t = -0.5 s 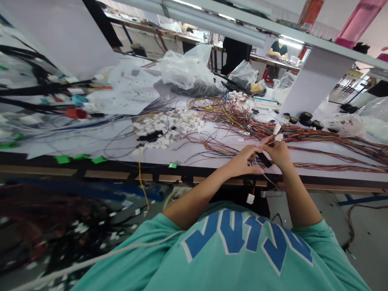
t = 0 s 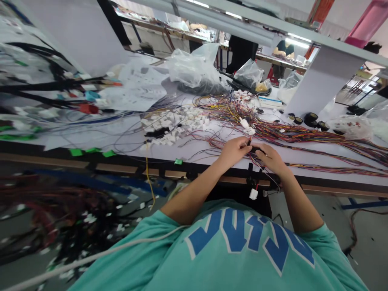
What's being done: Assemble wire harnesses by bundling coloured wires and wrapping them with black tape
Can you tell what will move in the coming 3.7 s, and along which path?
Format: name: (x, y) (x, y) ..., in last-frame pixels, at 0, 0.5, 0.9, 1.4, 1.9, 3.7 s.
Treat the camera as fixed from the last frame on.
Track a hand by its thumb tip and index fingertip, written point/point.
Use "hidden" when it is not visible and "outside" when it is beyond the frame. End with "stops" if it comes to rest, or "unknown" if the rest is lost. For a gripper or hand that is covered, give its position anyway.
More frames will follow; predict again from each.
large black tape roll: (258, 154) (251, 166) (258, 164) (244, 168) (250, 166) (244, 155)
left hand: (250, 148)/(248, 151) (251, 149)/(249, 151) (247, 148)/(245, 150) (248, 146)/(246, 151) (249, 151)/(247, 156) (261, 148)/(256, 151)
right hand: (255, 153)/(249, 148) (254, 150)/(248, 142) (253, 170)/(249, 163) (252, 156)/(249, 160) (250, 173)/(243, 175) (262, 174)/(252, 170)

